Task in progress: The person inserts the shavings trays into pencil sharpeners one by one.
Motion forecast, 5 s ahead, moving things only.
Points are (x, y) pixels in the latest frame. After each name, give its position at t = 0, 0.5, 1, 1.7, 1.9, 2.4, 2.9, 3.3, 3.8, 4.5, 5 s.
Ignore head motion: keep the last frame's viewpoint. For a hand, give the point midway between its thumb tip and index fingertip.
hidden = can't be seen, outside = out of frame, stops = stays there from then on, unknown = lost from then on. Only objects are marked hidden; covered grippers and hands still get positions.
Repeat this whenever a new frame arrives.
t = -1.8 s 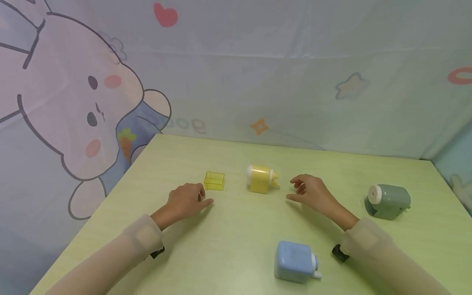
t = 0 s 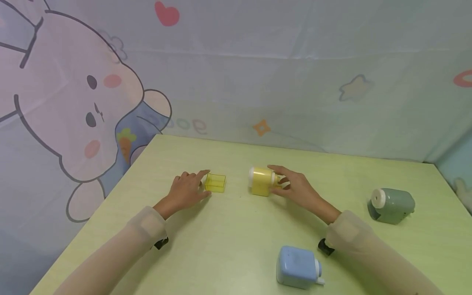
transparent yellow shavings tray: (215, 183) (215, 183) (216, 182) (224, 181) (226, 181) (230, 182) (237, 182) (241, 182) (244, 183) stops
left hand: (219, 179) (218, 178) (219, 178) (226, 178) (228, 178) (232, 178) (239, 178) (244, 179) (248, 180) (251, 179) (252, 180)

